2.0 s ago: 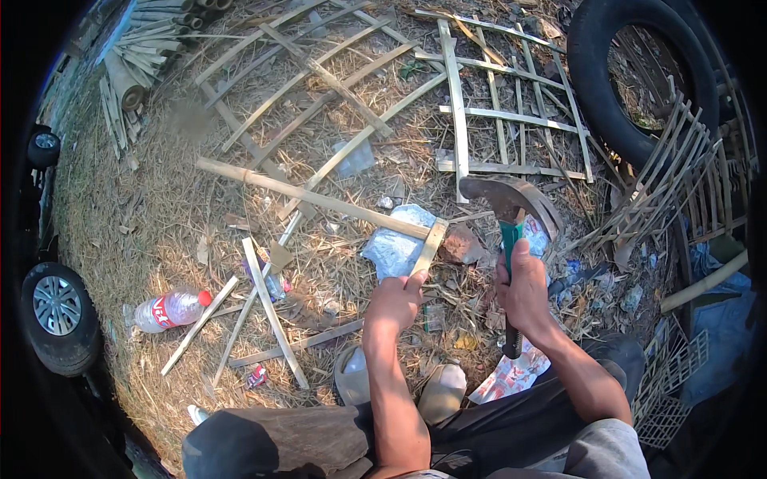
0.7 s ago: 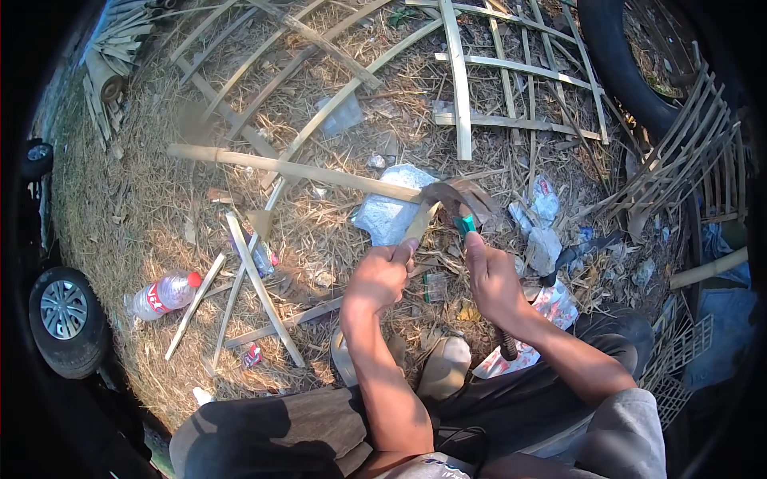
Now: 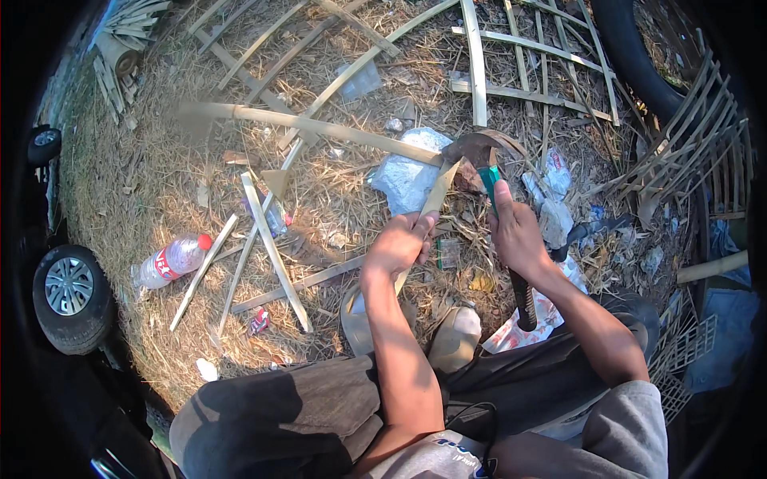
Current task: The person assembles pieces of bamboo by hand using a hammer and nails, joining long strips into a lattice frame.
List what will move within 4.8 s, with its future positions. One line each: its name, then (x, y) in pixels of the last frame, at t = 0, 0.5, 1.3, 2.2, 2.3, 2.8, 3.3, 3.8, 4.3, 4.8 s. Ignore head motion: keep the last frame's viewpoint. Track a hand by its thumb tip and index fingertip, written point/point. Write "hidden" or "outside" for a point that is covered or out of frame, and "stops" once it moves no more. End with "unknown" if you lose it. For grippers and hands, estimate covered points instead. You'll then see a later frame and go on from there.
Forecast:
claw hammer with green and black handle: (494, 192) (508, 197) (533, 202) (580, 191) (576, 188) (589, 195) (542, 232) (538, 221) (517, 238) (517, 238)
L-shaped pair of nailed bamboo strips: (360, 138) (367, 139) (369, 119) (438, 142) (419, 139) (392, 180) (385, 143) (402, 160) (382, 137) (426, 157)
left hand: (435, 215)/(432, 236) (453, 213)/(455, 231) (408, 186)/(423, 238) (467, 191)/(464, 137) (457, 184)/(458, 136) (514, 191)/(498, 178) (495, 167)/(476, 158) (440, 160)/(436, 153) (453, 158)/(436, 148) (457, 197)/(435, 191)
right hand: (501, 189)/(499, 234) (515, 195)/(509, 237) (537, 166)/(515, 204) (530, 169)/(540, 152) (528, 176)/(538, 153) (545, 190)/(551, 165) (526, 172)/(519, 182) (534, 166)/(522, 191) (553, 185)/(526, 154) (446, 257)/(456, 245)

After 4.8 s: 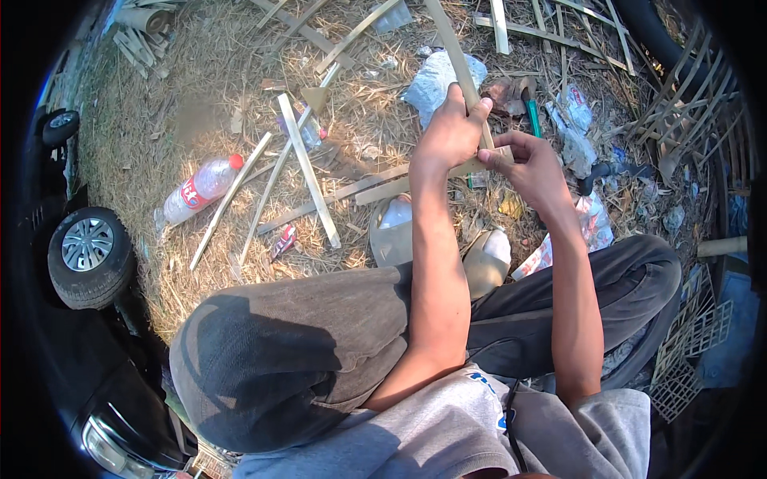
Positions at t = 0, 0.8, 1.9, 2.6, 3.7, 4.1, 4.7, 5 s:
L-shaped pair of nailed bamboo strips: (459, 66) (507, 54) (525, 38) (497, 51) (553, 42) (464, 54) (401, 35) (401, 35)
short flat bamboo strip: (306, 170) (308, 169) (303, 142) (467, 94) (509, 100) (480, 110) (441, 112) (444, 115)
left hand: (488, 100)/(467, 101) (315, 124)/(308, 143) (321, 128)/(301, 135) (475, 103)/(461, 90) (513, 103)/(513, 107) (484, 109)/(486, 111) (440, 105)/(448, 106) (444, 103)/(447, 102)
right hand: (480, 154)/(489, 149) (499, 113)/(499, 116) (535, 91)/(532, 93) (548, 127)/(550, 128) (605, 79)/(593, 85) (539, 45)/(530, 54) (465, 17)/(465, 28) (481, 49)/(494, 61)

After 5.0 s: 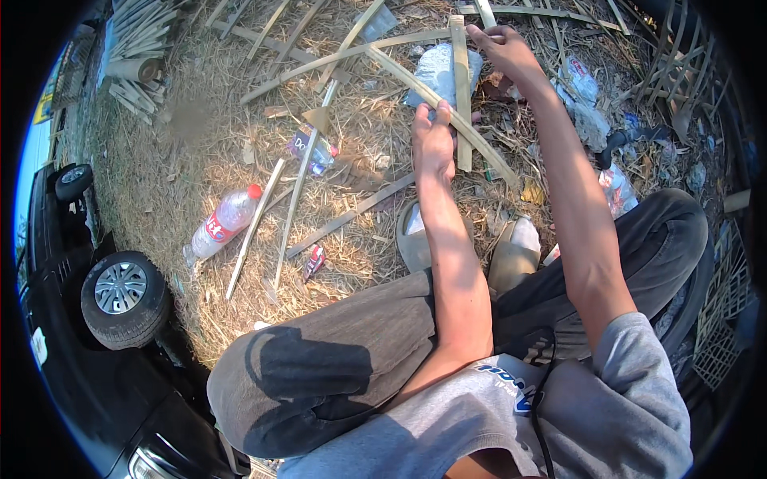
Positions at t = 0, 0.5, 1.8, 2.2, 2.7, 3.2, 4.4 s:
L-shaped pair of nailed bamboo strips: (389, 42) (389, 42) (366, 26) (379, 21) (384, 33) stops
short flat bamboo strip: (447, 113) (458, 88) (437, 61) (442, 71) (445, 85) (421, 90) (413, 93)
left hand: (444, 100)/(448, 98) (458, 86)/(469, 85) (485, 86)/(487, 77) (482, 85)/(485, 77) (466, 87)/(472, 88) (431, 93)/(433, 96) (426, 94)/(430, 95)
right hand: (470, 37)/(487, 47) (494, 123)/(496, 128) (494, 129)/(495, 133) (503, 133)/(498, 131) (503, 114)/(487, 125) (466, 129)/(450, 133) (486, 124)/(476, 134)

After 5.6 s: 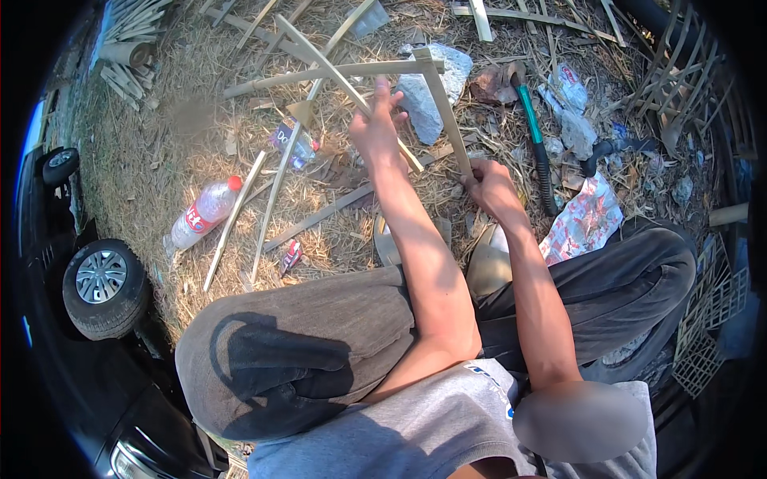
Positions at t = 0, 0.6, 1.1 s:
L-shaped pair of nailed bamboo strips: (366, 69) (388, 79) (370, 76)
left hand: (378, 78)/(389, 89) (406, 74)/(384, 95) (361, 77)/(357, 89)
right hand: (468, 182)/(466, 172) (466, 142)/(458, 162) (471, 139)/(473, 138)

